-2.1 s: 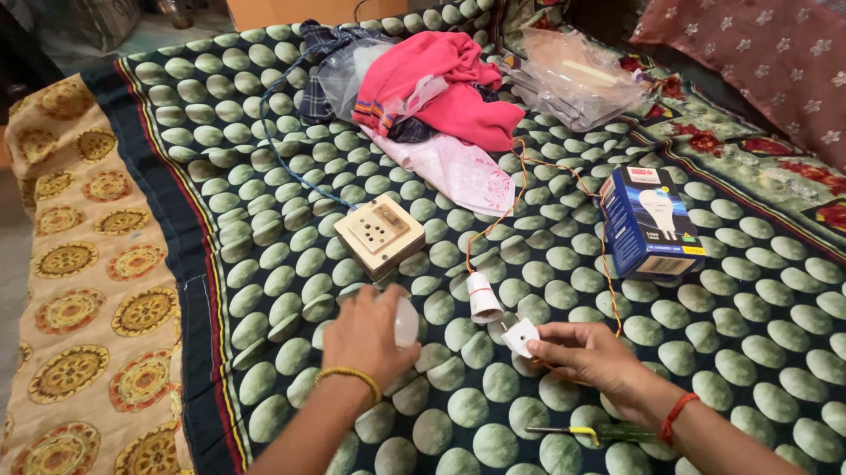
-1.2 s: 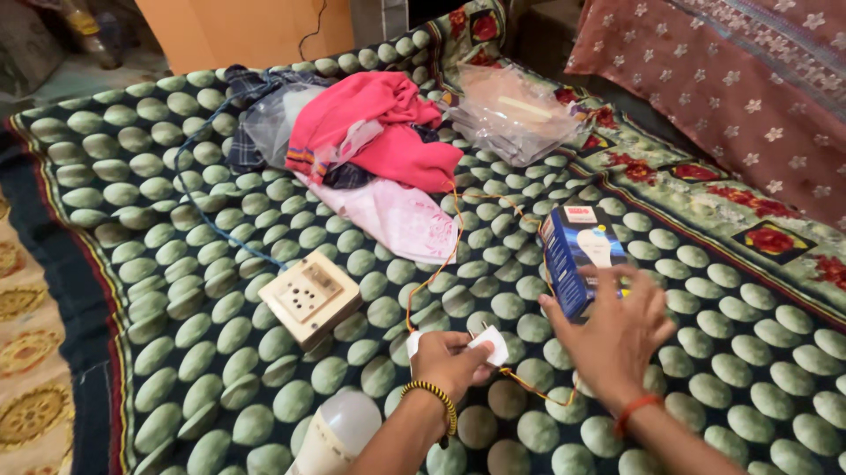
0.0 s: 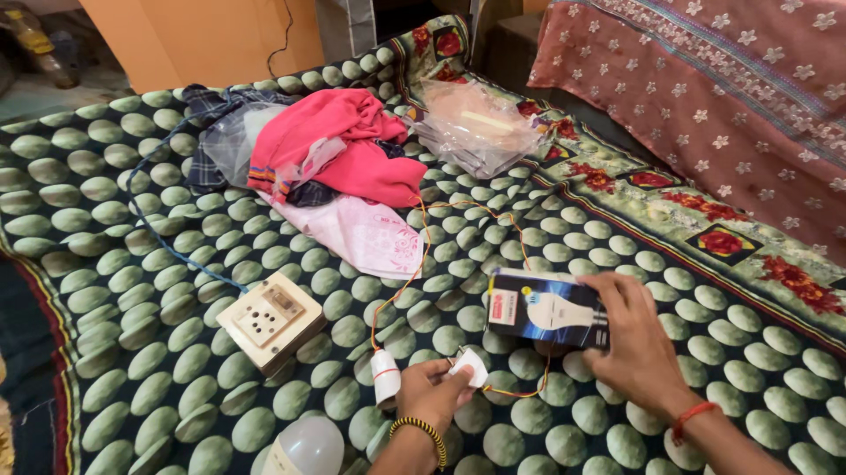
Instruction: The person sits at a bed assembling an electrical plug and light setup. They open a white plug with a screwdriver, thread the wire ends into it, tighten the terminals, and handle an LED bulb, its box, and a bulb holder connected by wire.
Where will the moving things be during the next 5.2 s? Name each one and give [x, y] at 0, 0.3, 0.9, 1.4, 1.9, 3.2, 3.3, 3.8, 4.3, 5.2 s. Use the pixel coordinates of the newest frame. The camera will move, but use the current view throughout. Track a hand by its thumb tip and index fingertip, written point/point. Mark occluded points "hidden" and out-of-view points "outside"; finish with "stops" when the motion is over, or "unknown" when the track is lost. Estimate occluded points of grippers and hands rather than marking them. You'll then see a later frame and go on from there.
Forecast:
blue bulb box: [549, 310] [527, 281] [543, 328] [539, 350] [487, 339] [492, 340] [488, 318] [462, 318] [545, 338] [520, 324]
white two-pin plug: [469, 368] [465, 392] [465, 388] [467, 397] [457, 389] [455, 374] [451, 374] [451, 369] [458, 377] [457, 394]
white plug cover: [471, 367] [467, 390] [466, 387] [469, 396] [458, 387] [457, 373] [452, 372] [453, 368] [460, 376] [458, 393]
left hand: [468, 371]/[461, 365] [465, 393]/[453, 388] [464, 391]/[452, 388] [467, 401]/[456, 395] [455, 392]/[441, 385] [455, 374]/[436, 371] [449, 375]/[432, 371] [450, 371]/[435, 367] [458, 378]/[445, 375] [457, 397]/[442, 391]
right hand: [597, 351]/[584, 283] [590, 295]/[533, 258] [616, 339]/[570, 277] [545, 411]/[486, 329] [501, 369]/[473, 289] [532, 318]/[537, 245] [549, 279]/[546, 234] [517, 374]/[523, 344] [532, 350]/[542, 375] [506, 338]/[516, 320]

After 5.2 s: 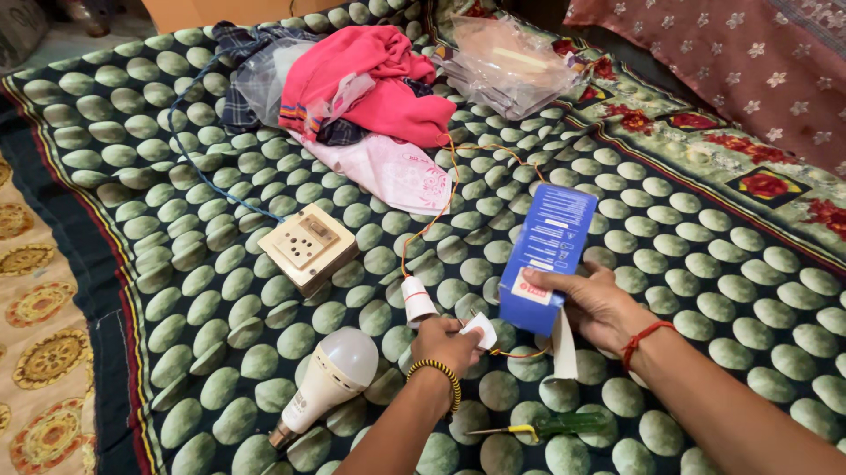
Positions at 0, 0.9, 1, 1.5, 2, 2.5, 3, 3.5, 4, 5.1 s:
blue bulb box: [547, 257] [594, 216] [611, 219] [676, 281] [698, 306] stops
white two-pin plug: [480, 331] [482, 335] [482, 334] [482, 333] [484, 333] [485, 332] [487, 334] [490, 331] [495, 339] [485, 323]
white plug cover: [481, 330] [483, 333] [483, 333] [483, 331] [486, 331] [486, 331] [489, 333] [492, 330] [498, 340] [486, 322]
left hand: [480, 333]/[466, 329] [481, 335]/[467, 333] [481, 334]/[468, 333] [481, 333]/[471, 332] [480, 334]/[478, 327] [475, 340]/[480, 333] [478, 340]/[476, 335] [482, 336]/[483, 330] [492, 344]/[486, 329] [477, 322]/[485, 318]
right hand: [531, 275]/[541, 262] [566, 227]/[612, 215] [586, 225]/[602, 221] [707, 245]/[647, 265] [519, 325]/[511, 321] [493, 332]/[485, 324] [498, 334]/[488, 322] [500, 332]/[489, 319] [501, 321]/[499, 318] [506, 348]/[492, 304]

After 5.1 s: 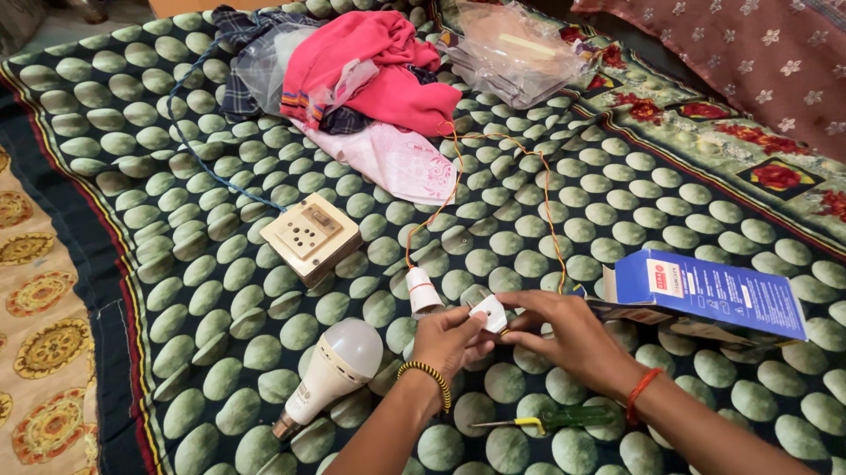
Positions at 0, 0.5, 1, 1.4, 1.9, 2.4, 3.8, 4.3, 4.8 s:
white two-pin plug: [489, 315] [499, 323] [495, 326] [492, 324] [489, 321] [494, 332] [490, 321] stops
white plug cover: [490, 314] [500, 323] [497, 326] [493, 324] [490, 320] [493, 330] [509, 295] [512, 307] [515, 302]
left hand: [481, 314]/[488, 310] [494, 325]/[495, 310] [492, 323]/[491, 315] [488, 323]/[487, 320] [484, 320]/[478, 311] [491, 330]/[480, 313] [472, 311]/[480, 308] [480, 323]/[481, 309] [485, 327]/[484, 308]
right hand: [510, 340]/[497, 296] [513, 344]/[504, 300] [507, 353]/[499, 300] [503, 348]/[497, 300] [510, 339]/[497, 285] [498, 306]/[497, 307] [513, 305]/[511, 285] [511, 311]/[505, 296] [499, 313]/[491, 302]

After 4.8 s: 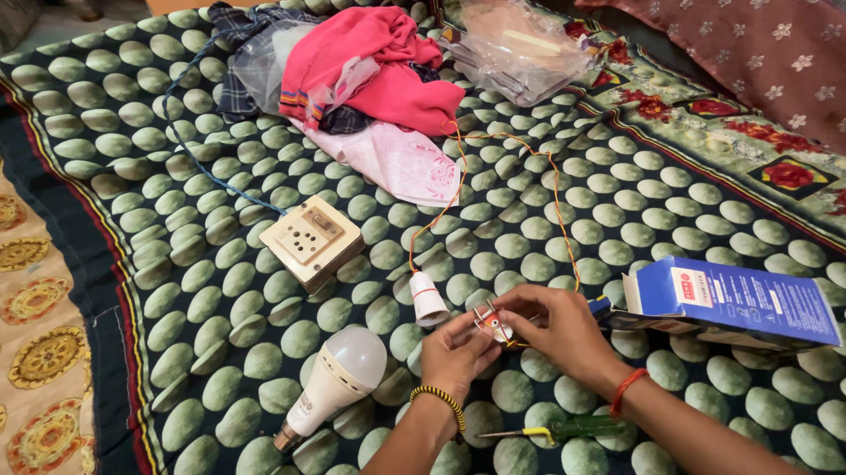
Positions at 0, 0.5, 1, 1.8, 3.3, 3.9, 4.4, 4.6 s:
white two-pin plug: [496, 327] [496, 325] [497, 327] [489, 319] stops
white plug cover: [520, 306] [523, 301] [526, 295] [526, 295] [489, 315] [479, 317] stops
left hand: [489, 330]/[488, 310] [484, 324]/[484, 312] [487, 326]/[488, 315] [482, 322]/[481, 311] [473, 320]/[473, 312] [472, 318]/[475, 313] [477, 321]/[479, 318] [479, 321]/[478, 313]
right hand: [504, 317]/[496, 305] [504, 316]/[504, 309] [507, 316]/[506, 315] [570, 280]/[564, 263] [488, 328]/[492, 306] [492, 339]/[489, 310] [506, 321]/[499, 319] [504, 322]/[504, 321]

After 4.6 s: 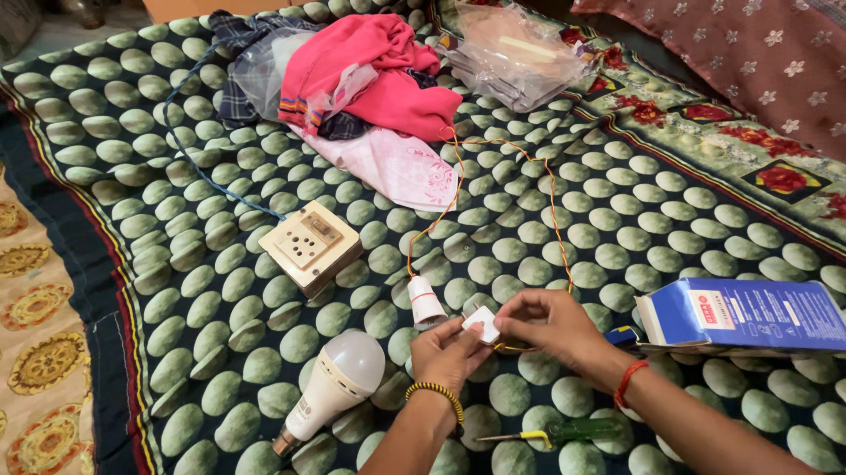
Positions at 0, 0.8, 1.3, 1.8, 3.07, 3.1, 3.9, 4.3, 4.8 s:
white two-pin plug: [481, 326] [487, 327] [482, 331] [482, 335] [487, 335] [487, 334] [492, 332] [498, 341] [499, 342]
white plug cover: [482, 325] [488, 326] [483, 330] [484, 333] [487, 333] [487, 333] [493, 330] [498, 339] [499, 340]
left hand: [477, 325]/[477, 317] [485, 326]/[478, 319] [474, 334]/[472, 322] [476, 338]/[475, 322] [484, 336]/[478, 322] [484, 336]/[477, 323] [488, 332]/[481, 320] [494, 343]/[489, 331] [496, 344]/[491, 331]
right hand: [502, 326]/[502, 325] [552, 306]/[555, 317] [561, 370]/[571, 340] [579, 331]/[585, 330] [497, 335]/[497, 329] [496, 335]/[498, 329] [500, 282]/[496, 274] [483, 261]/[476, 251] [476, 260]/[480, 260]

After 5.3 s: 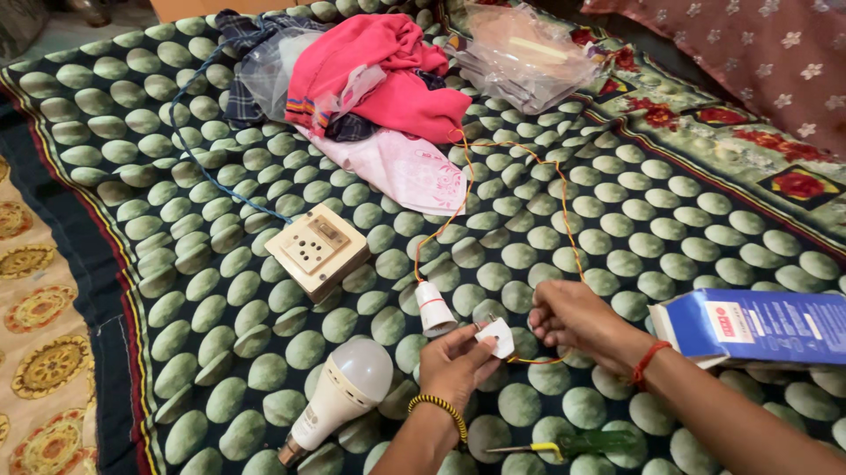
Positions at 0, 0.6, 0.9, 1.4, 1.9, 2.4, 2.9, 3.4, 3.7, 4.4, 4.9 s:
white two-pin plug: [496, 338] [501, 334] [504, 341] [506, 353] [509, 371] [511, 383] stops
white plug cover: [497, 336] [503, 334] [505, 342] [508, 353] [510, 371] [513, 383] stops
left hand: [491, 341]/[488, 328] [497, 338]/[493, 320] [499, 348]/[497, 328] [497, 365]/[493, 344] [494, 390]/[493, 373] [499, 433]/[501, 400] [517, 412]/[504, 374] stops
right hand: [538, 297]/[536, 310] [530, 316]/[516, 323] [518, 359]/[510, 349] [521, 370]/[516, 350] [524, 381]/[516, 363] [529, 400]/[515, 380] [535, 396]/[514, 379] [534, 369]/[510, 369] [527, 371]/[515, 362] [522, 383]/[511, 362] [526, 391]/[522, 371]

